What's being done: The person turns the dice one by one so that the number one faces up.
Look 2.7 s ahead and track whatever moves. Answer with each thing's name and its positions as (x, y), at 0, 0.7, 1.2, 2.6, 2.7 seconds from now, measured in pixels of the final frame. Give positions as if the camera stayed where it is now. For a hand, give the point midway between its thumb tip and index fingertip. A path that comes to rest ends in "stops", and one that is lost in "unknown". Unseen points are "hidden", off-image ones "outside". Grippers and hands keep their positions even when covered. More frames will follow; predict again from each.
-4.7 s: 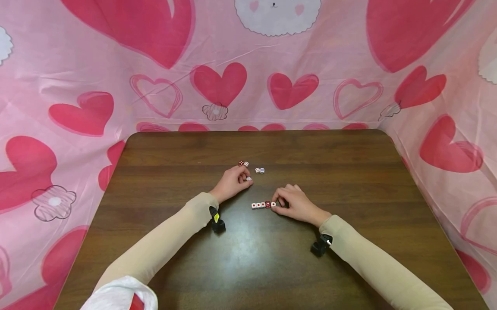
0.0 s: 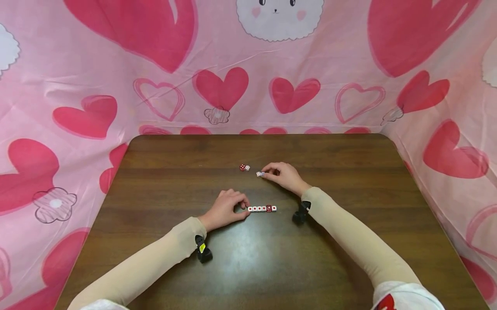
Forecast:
white die: (262, 174) (264, 175) (264, 174) (276, 198) (277, 200)
right hand: (261, 175) (263, 175) (263, 176) (277, 201) (278, 203)

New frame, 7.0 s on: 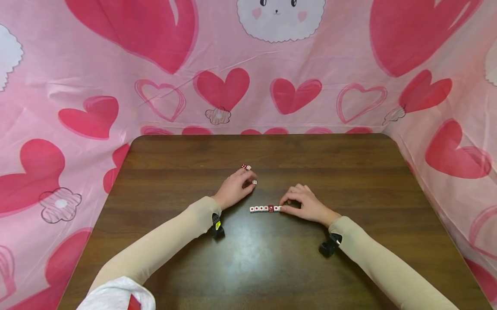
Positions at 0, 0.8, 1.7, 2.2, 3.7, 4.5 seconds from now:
white die: (255, 182) (252, 184) (250, 187) (242, 198) (247, 208) (247, 207)
left hand: (256, 185) (255, 186) (250, 190) (242, 200) (248, 212) (248, 212)

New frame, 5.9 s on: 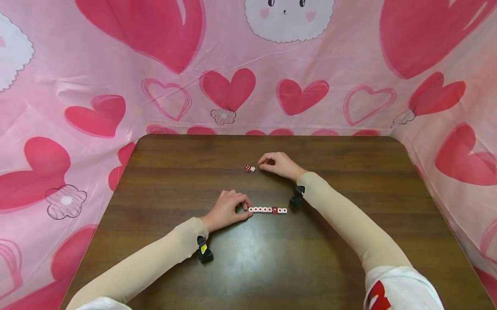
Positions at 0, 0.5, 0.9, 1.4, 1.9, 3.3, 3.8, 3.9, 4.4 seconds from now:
white die: (252, 169) (252, 169) (255, 167) (254, 167) (253, 167) (269, 182) (279, 192) (281, 195) (290, 209)
right hand: (258, 167) (251, 168) (252, 170) (254, 169) (251, 168) (271, 186) (283, 197) (285, 200) (294, 213)

